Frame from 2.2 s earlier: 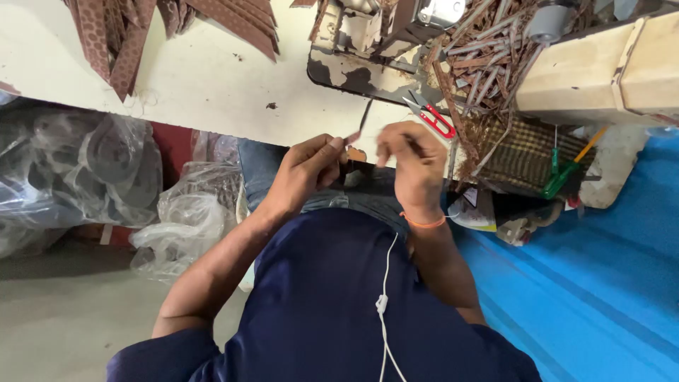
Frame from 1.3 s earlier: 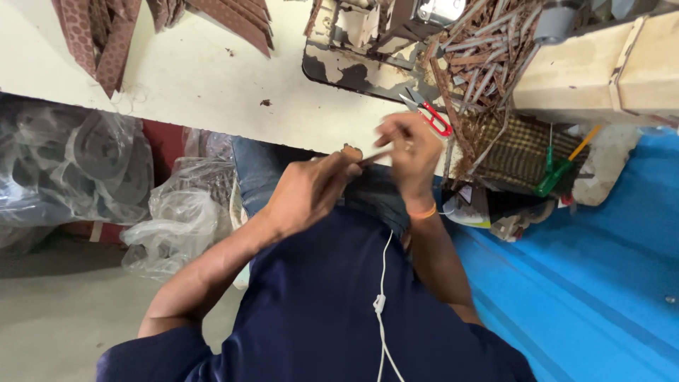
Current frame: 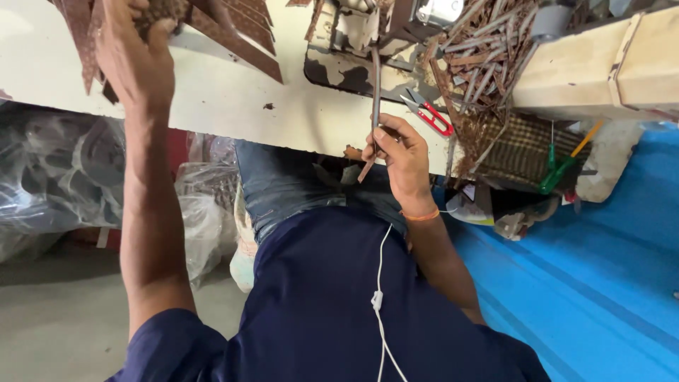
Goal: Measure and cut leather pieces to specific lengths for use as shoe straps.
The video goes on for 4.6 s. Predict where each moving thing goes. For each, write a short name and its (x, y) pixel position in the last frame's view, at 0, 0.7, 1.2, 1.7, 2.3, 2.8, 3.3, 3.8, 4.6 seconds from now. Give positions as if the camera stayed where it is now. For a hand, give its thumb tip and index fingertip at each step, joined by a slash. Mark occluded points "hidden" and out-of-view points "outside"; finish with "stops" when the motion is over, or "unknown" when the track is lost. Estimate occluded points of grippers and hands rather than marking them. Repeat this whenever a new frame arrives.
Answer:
thin brown and grey leather strip: (376, 115) (372, 124) (368, 121) (375, 131) (355, 114) (358, 114) (369, 106) (381, 136) (388, 154)
V-shaped brown patterned leather strap: (154, 19) (378, 121) (371, 116) (374, 131) (358, 118) (358, 110) (370, 112) (378, 144) (387, 162)
left hand: (157, 26)/(139, 4) (370, 121)/(369, 111) (364, 116)/(371, 115) (369, 129)/(380, 128) (347, 120)/(357, 114) (351, 111)/(358, 105) (358, 114)/(367, 108) (367, 143)/(374, 129) (380, 167)/(382, 155)
right hand: (381, 132)/(374, 120) (379, 148)/(367, 133) (373, 155)/(367, 147) (384, 132)/(387, 122) (457, 166)/(433, 171) (372, 169)/(375, 159) (377, 144)/(354, 143) (396, 154)/(391, 151) (399, 145)/(402, 138)

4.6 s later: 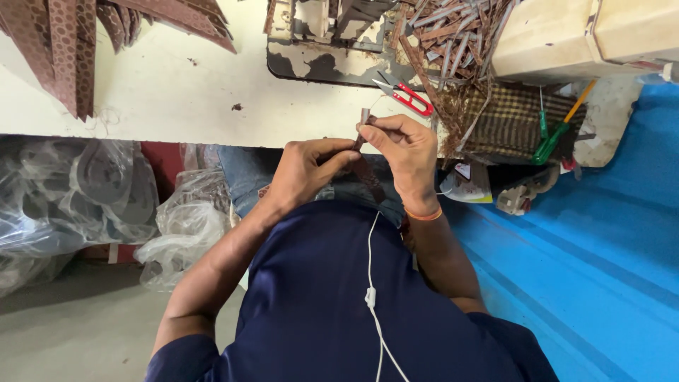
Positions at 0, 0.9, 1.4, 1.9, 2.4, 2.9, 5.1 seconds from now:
red thread snips: (405, 95) (405, 95) (405, 95) (405, 95) (405, 95) (405, 95) (336, 91)
thin brown and grey leather strip: (359, 143) (350, 137) (334, 110) (320, 59) (332, 16) (342, 17) outside
V-shaped brown patterned leather strap: (359, 152) (352, 141) (352, 72) outside outside outside outside
left hand: (352, 158)/(354, 145) (349, 150)/(339, 140) (341, 76)/(333, 56) outside outside outside outside
right hand: (367, 132)/(370, 125) (362, 101)/(381, 94) (351, 107)/(364, 63) (339, 23)/outside (352, 2)/outside outside (337, 96)/(343, 80)

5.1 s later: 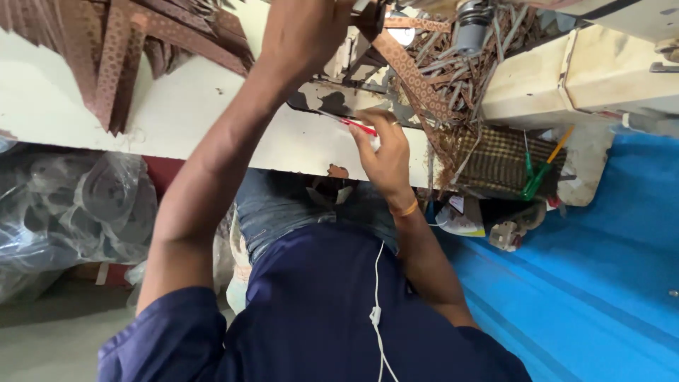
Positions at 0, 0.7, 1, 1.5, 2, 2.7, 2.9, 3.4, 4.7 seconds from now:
red thread snips: (353, 124) (357, 128) (357, 128) (357, 128) (357, 128) (358, 133) (363, 125) (362, 153) (395, 143)
thin brown and grey leather strip: (408, 23) (393, 36) (386, 43) (375, 51) hidden hidden hidden hidden hidden
V-shaped brown patterned leather strap: (373, 30) (370, 44) (366, 32) (371, 15) (330, 29) hidden hidden hidden hidden
thin brown and grey leather strip: hidden hidden hidden hidden hidden (328, 126) (325, 143) (338, 144) (334, 146)
left hand: (346, 1)/(347, 16) (364, 71)/(365, 33) (372, 55)/(367, 16) (359, 5)/(369, 21) (328, 22)/(344, 36) (321, 141)/(328, 135) (310, 154)/(316, 147) (329, 146)/(317, 145) (325, 147)/(315, 145)
right hand: (353, 128)/(360, 115) (391, 77)/(390, 30) (405, 76)/(406, 23) unknown

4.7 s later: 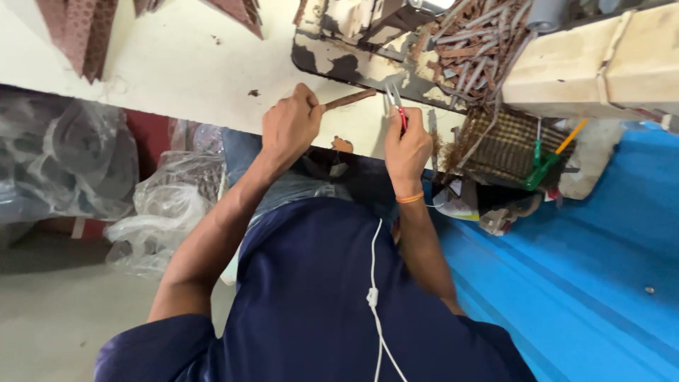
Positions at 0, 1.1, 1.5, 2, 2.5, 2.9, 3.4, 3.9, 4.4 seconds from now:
red thread snips: (398, 108) (414, 102) stops
thin brown and grey leather strip: (331, 105) (350, 106) (374, 123) (384, 108) (377, 97) (367, 106) (391, 123) (390, 131) (392, 140)
V-shaped brown patterned leather strap: hidden hidden outside (326, 116) (382, 110) (371, 87) (393, 137) (393, 138) (396, 142)
left hand: (322, 105)/(310, 102) (209, 6)/(196, 0) outside (313, 123)/(322, 122) (375, 114)/(375, 99) (365, 90)/(366, 83) (379, 132)/(391, 121) (381, 146)/(387, 128) (384, 142)/(377, 139)
right hand: (396, 111)/(400, 114) (350, 120)/(347, 107) (373, 124)/(368, 104) (400, 109)/(397, 103) (386, 122)/(375, 117) (370, 151)/(367, 141) (397, 120)/(396, 115) (397, 125)/(401, 121) (401, 116)/(421, 108)

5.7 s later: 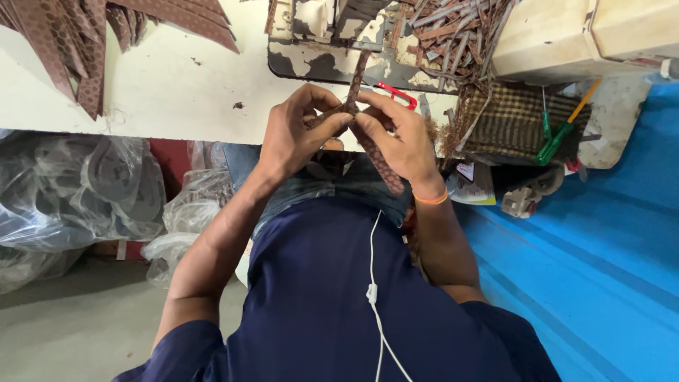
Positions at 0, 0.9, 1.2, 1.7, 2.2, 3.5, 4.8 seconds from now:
red thread snips: (389, 94) (389, 94) (389, 94) (389, 94) (389, 94) (383, 105) (306, 98)
thin brown and grey leather strip: (350, 111) (351, 131) (363, 72) (337, 67) (339, 40) outside outside
V-shaped brown patterned leather strap: (352, 111) (361, 108) (366, 67) (348, 8) outside outside outside
left hand: (345, 118)/(335, 105) (353, 116)/(336, 99) (355, 72)/(332, 44) outside outside outside outside
right hand: (360, 117)/(356, 95) (367, 92)/(374, 74) (356, 104)/(372, 61) (352, 38)/outside (365, 31)/outside (387, 109)/(382, 115) (312, 99)/(318, 74)

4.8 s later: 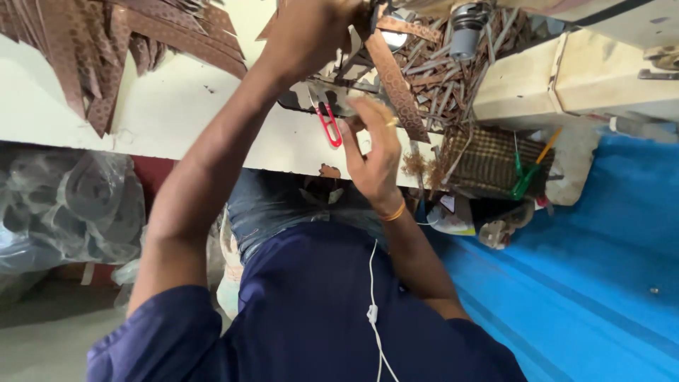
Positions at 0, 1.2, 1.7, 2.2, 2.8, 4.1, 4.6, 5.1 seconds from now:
red thread snips: (327, 120) (327, 120) (327, 120) (327, 120) (327, 120) (383, 131) (358, 145) (350, 140)
thin brown and grey leather strip: (406, 29) hidden (361, 67) hidden hidden hidden hidden hidden
V-shaped brown patterned leather strap: (371, 34) (365, 26) (370, 14) (339, 1) (324, 8) hidden hidden hidden
thin brown and grey leather strip: hidden hidden hidden hidden (427, 77) (334, 126) stops
left hand: (357, 9)/(363, 25) (363, 53)/(364, 14) (369, 6)/(370, 22) outside/(330, 13) (336, 114)/(334, 112) (314, 142)/(325, 126) (313, 154)/(321, 132) (311, 156)/(319, 131)

